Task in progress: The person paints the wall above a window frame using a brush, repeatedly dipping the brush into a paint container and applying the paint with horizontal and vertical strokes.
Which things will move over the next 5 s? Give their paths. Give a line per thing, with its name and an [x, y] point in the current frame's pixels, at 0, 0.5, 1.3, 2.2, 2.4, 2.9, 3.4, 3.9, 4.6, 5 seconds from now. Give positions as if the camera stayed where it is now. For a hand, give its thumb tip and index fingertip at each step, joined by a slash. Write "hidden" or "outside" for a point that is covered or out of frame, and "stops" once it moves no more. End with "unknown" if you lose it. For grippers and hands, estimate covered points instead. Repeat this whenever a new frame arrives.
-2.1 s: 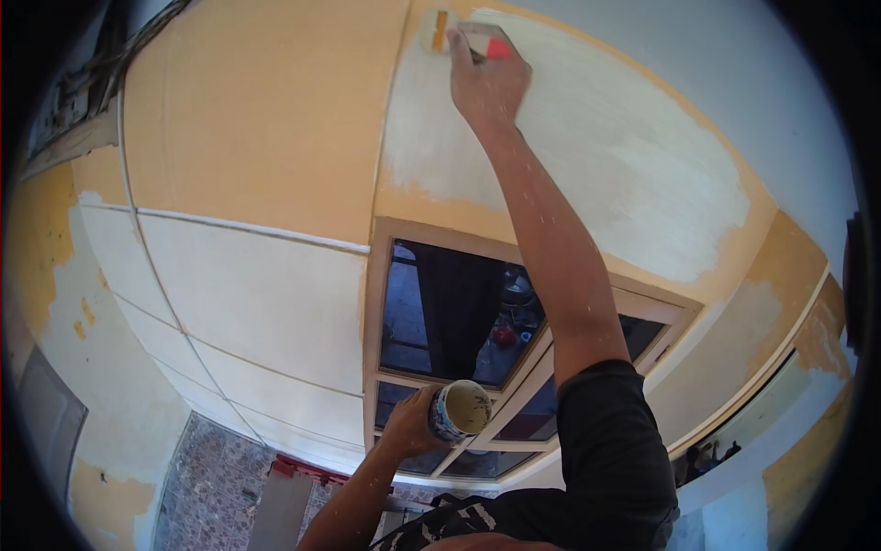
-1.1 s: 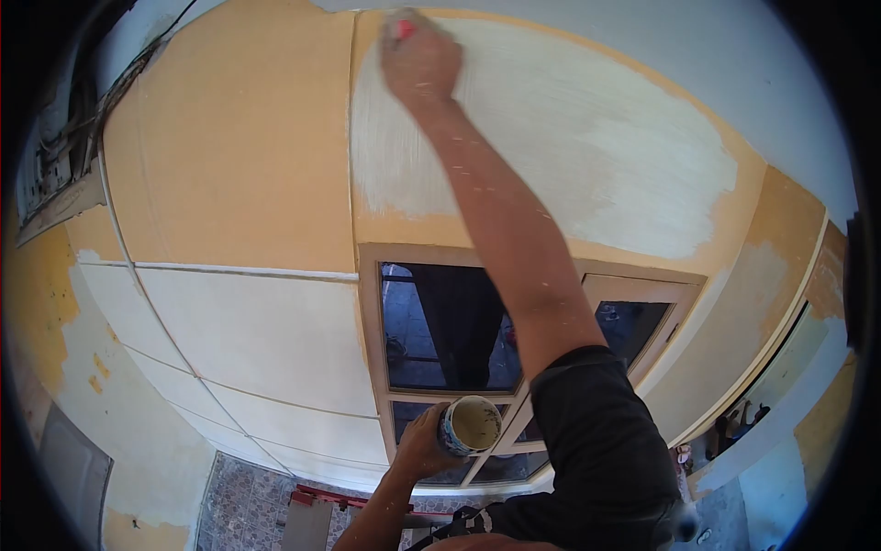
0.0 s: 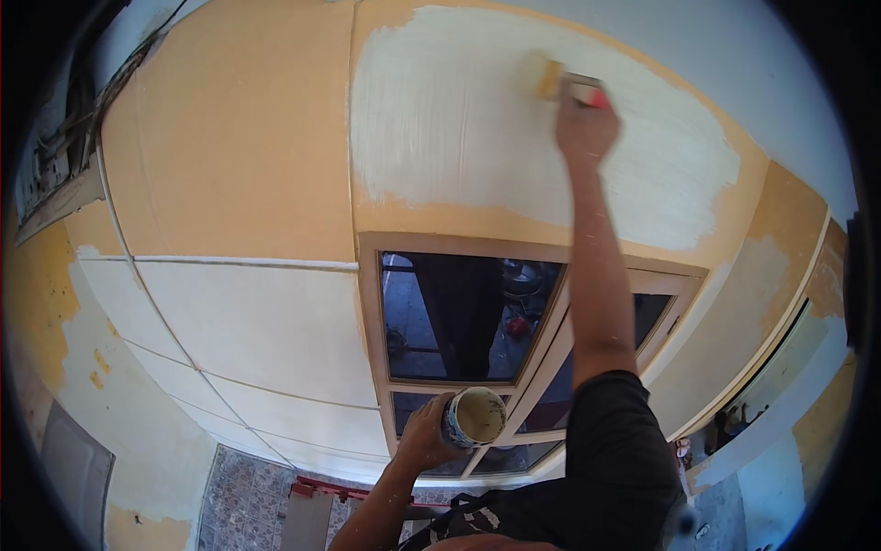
paintbrush with red-tipped handle: [563, 84] [405, 83] [472, 123] [453, 174] [378, 177] [625, 232] [454, 213] [681, 302] [581, 388] [538, 418]
small blue-patterned paint can: [474, 417] [473, 419] [473, 417] [470, 417] [468, 420] [471, 416] [465, 423] [461, 418] [486, 414] [499, 417]
left hand: [471, 450]/[458, 395] [467, 451]/[457, 396] [469, 449]/[456, 393] [467, 449]/[451, 394] [465, 451]/[452, 397] [467, 447]/[452, 395] [462, 453]/[452, 402] [464, 450]/[454, 398] [496, 438]/[473, 385] [505, 439]/[479, 388]
right hand: [558, 74]/[568, 82] [410, 95]/[412, 79] [470, 129]/[471, 118] [454, 178]/[457, 167] [386, 184]/[387, 176] [619, 232]/[621, 228] [450, 225]/[454, 217] [688, 313]/[690, 312] [590, 392]/[603, 382] [541, 430]/[549, 414]

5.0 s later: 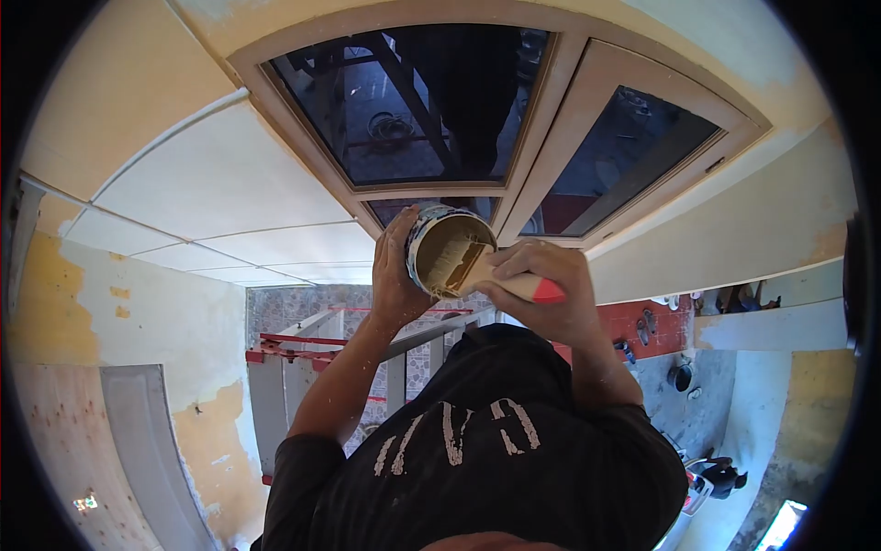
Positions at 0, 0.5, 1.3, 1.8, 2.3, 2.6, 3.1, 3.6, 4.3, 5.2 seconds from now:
paintbrush with red-tipped handle: [485, 273] [471, 274] [466, 264] [464, 265] [465, 264] [475, 252] [495, 247] [482, 255] [489, 239] [502, 231]
right hand: [489, 292]/[502, 271] [474, 293]/[468, 275] [469, 283]/[456, 264] [468, 283]/[461, 264] [467, 280]/[465, 262] [483, 268]/[488, 257] [499, 245]/[500, 240] [482, 263]/[499, 252] [500, 235]/[501, 223] [521, 234]/[535, 228]

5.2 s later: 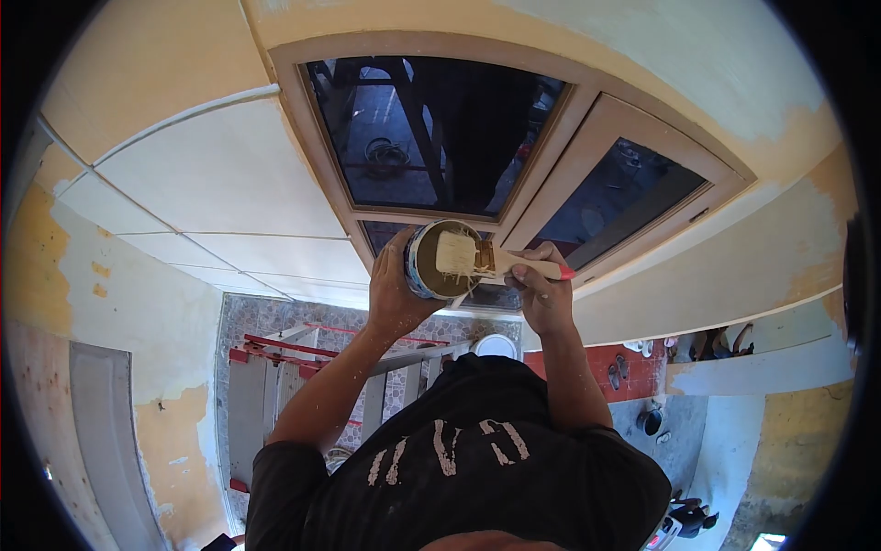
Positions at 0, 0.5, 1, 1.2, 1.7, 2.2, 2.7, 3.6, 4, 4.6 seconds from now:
paintbrush with red-tipped handle: [500, 260] [491, 256] [490, 255] [493, 253] [496, 243] [494, 236] [502, 234] [483, 252] [504, 231] [481, 190]
small blue-patterned paint can: [442, 260] [441, 260] [441, 258] [439, 257] [439, 254] [439, 254] [438, 254] [432, 253] [430, 249] [424, 246]
left hand: [447, 291]/[415, 228] [450, 295]/[411, 230] [451, 293]/[410, 230] [450, 288]/[409, 229] [446, 287]/[411, 228] [449, 290]/[410, 228] [448, 288]/[410, 227] [447, 283]/[405, 224] [445, 282]/[401, 224] [442, 277]/[395, 221]
right hand: [517, 265]/[530, 260] [516, 254]/[524, 264] [520, 249]/[516, 247] [509, 265]/[515, 254] [516, 242]/[513, 244] [527, 232]/[510, 234] [535, 233]/[518, 232] [505, 258]/[507, 255] [526, 239]/[524, 238] [523, 191]/[502, 189]

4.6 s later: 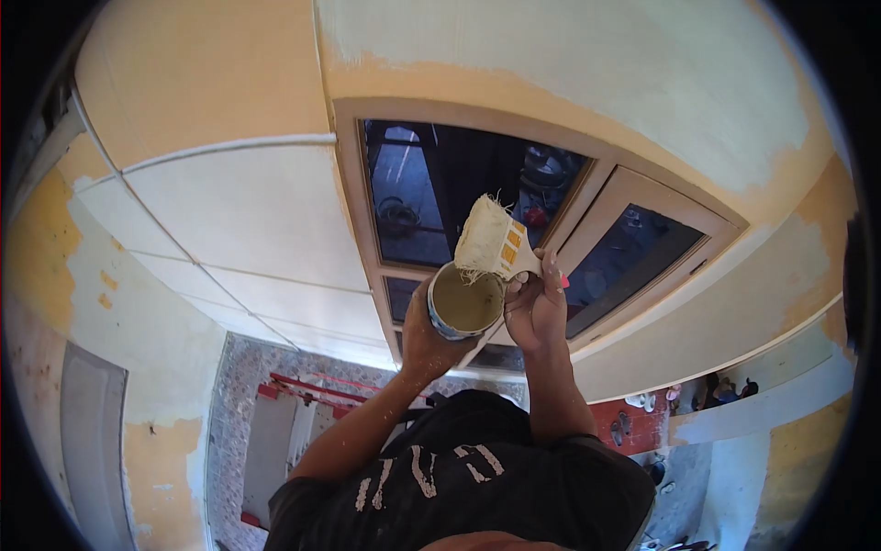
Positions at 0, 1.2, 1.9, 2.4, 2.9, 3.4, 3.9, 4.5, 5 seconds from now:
paintbrush with red-tipped handle: [520, 252] outside outside hidden outside outside outside outside outside
small blue-patterned paint can: [464, 300] [417, 279] hidden hidden [418, 280] stops
left hand: [478, 329]/[439, 277] [424, 315]/[392, 260] unknown
right hand: [556, 253]/[538, 251] outside outside unknown

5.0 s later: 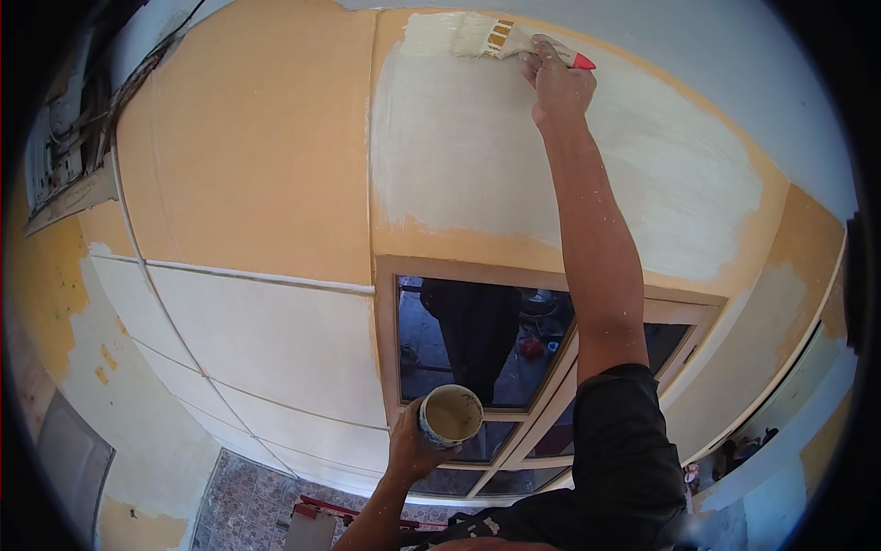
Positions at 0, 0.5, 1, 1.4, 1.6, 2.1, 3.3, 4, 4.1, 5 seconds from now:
paintbrush with red-tipped handle: [518, 41] [538, 46] [561, 52] [579, 58] [572, 56] [550, 55] [612, 74] [533, 60] [487, 51] [686, 116]
right hand: [534, 42]/[538, 43] [556, 49]/[557, 49] [579, 56]/[580, 57] [598, 62]/[598, 63] [590, 61]/[589, 59] [565, 54]/[565, 52] [630, 79]/[629, 79] [557, 63]/[554, 59] [508, 51]/[506, 46] [700, 123]/[699, 122]

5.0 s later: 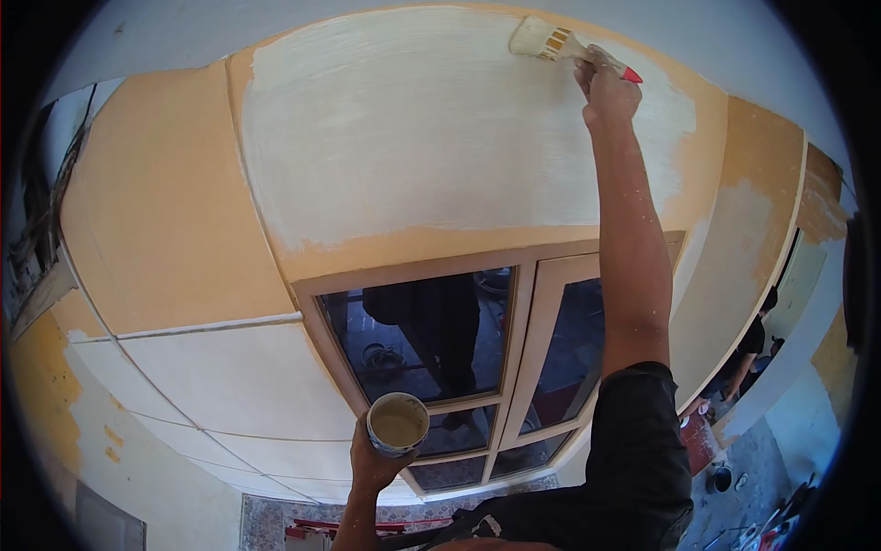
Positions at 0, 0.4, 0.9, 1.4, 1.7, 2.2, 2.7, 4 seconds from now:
paintbrush with red-tipped handle: [573, 48] [662, 80] [505, 41] [544, 37] [640, 65] [372, 34] [621, 56] [631, 55]
right hand: [590, 51]/[590, 51] [664, 76]/[670, 78] [508, 50]/[502, 40] [549, 29]/[567, 56] [632, 54]/[644, 65] [387, 39]/[383, 38] [618, 45]/[634, 64] [621, 44]/[636, 58]

